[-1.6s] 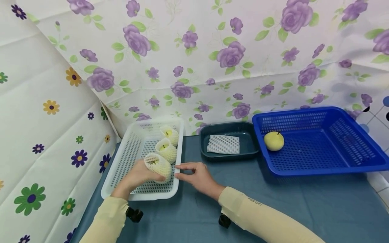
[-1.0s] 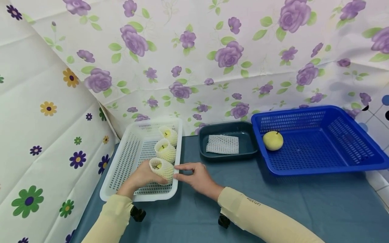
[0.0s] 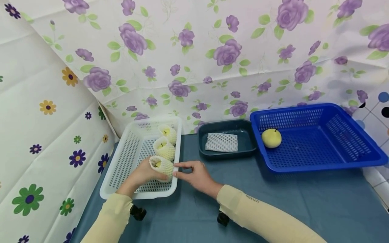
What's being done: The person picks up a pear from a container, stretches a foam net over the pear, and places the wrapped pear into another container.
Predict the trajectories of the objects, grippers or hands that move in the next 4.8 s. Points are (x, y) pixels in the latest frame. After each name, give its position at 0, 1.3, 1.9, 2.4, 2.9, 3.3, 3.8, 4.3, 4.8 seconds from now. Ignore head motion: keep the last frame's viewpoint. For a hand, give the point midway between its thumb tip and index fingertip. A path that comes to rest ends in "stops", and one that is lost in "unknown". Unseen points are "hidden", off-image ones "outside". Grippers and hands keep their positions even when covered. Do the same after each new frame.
left hand: (165, 167) (176, 131) (201, 137) (215, 140) (234, 138) (248, 139) (258, 144) stops
right hand: (173, 168) (204, 133) (220, 136) (234, 133) (271, 114) (281, 118) (270, 127) (265, 131) (263, 138)

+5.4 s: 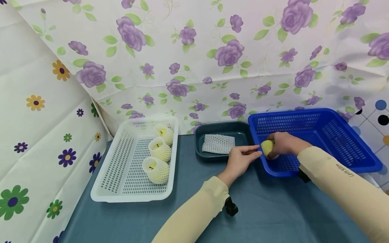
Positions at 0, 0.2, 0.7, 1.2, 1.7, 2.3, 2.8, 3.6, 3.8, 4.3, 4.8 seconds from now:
yellow pear: (269, 148) (271, 152) (272, 148) (270, 137) (256, 139) (241, 148) (232, 148) (228, 157) (228, 161) (227, 172) (227, 173)
left hand: (256, 148) (256, 148) (256, 149) (254, 149) (237, 141) (229, 143) (226, 147) (221, 156) (222, 160) (222, 170) (221, 171)
right hand: (262, 148) (262, 151) (264, 146) (262, 136) (250, 137) (234, 149) (228, 147) (224, 156) (224, 161) (223, 169) (223, 171)

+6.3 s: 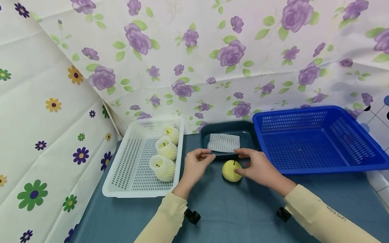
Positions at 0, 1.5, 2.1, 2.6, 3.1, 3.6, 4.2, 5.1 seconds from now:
white foam net sleeve: (224, 143) (224, 143) (221, 140) (220, 141) (218, 140) (219, 140) (218, 132) (224, 115)
left hand: (211, 152) (200, 141) (201, 144) (200, 144) (200, 144) (200, 144) (200, 144) (211, 131)
right hand: (230, 157) (226, 132) (226, 140) (226, 144) (228, 146) (229, 146) (226, 139) (222, 128)

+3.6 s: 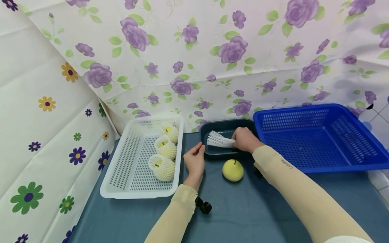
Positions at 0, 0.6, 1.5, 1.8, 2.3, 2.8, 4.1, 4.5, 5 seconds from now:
white foam net sleeve: (221, 140) (218, 132) (221, 116) (225, 111) (224, 119) (233, 123) (228, 152) (236, 149) (237, 148)
left hand: (200, 143) (200, 143) (211, 130) (218, 130) (215, 131) (216, 131) (221, 133) (223, 137) (224, 145)
right hand: (229, 145) (227, 138) (223, 128) (224, 125) (222, 137) (227, 132) (229, 133) (228, 133) (236, 148)

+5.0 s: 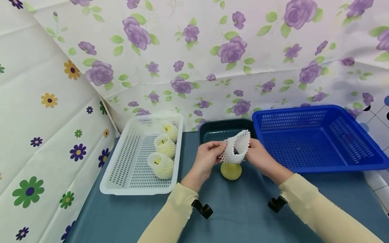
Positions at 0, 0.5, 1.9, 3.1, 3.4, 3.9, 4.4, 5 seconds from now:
white foam net sleeve: (235, 147) (235, 159) (232, 161) (231, 160) (231, 160) (231, 160) (231, 163) (230, 164)
left hand: (223, 143) (224, 152) (221, 157) (215, 158) (218, 160) (221, 161) (220, 163) (218, 165)
right hand: (234, 147) (234, 155) (236, 159) (239, 159) (234, 161) (232, 163) (231, 166) (230, 167)

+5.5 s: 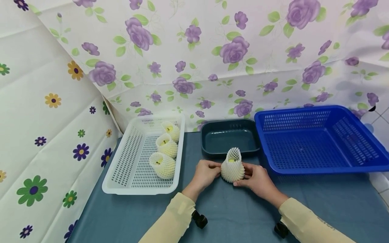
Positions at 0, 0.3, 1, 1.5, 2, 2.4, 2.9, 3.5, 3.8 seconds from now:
yellow pear: (233, 171) (233, 171) (232, 171) (233, 171) (233, 166) (229, 155) (229, 147) (230, 142) (229, 139)
white foam net sleeve: (233, 166) (233, 166) (232, 167) (233, 167) (233, 160) (231, 148) (230, 140) (231, 134) (229, 132)
left hand: (220, 166) (219, 166) (226, 166) (227, 170) (226, 163) (220, 149) (215, 142) (216, 138) (218, 137)
right hand: (232, 170) (233, 168) (230, 167) (229, 170) (229, 164) (230, 153) (231, 146) (231, 142) (231, 140)

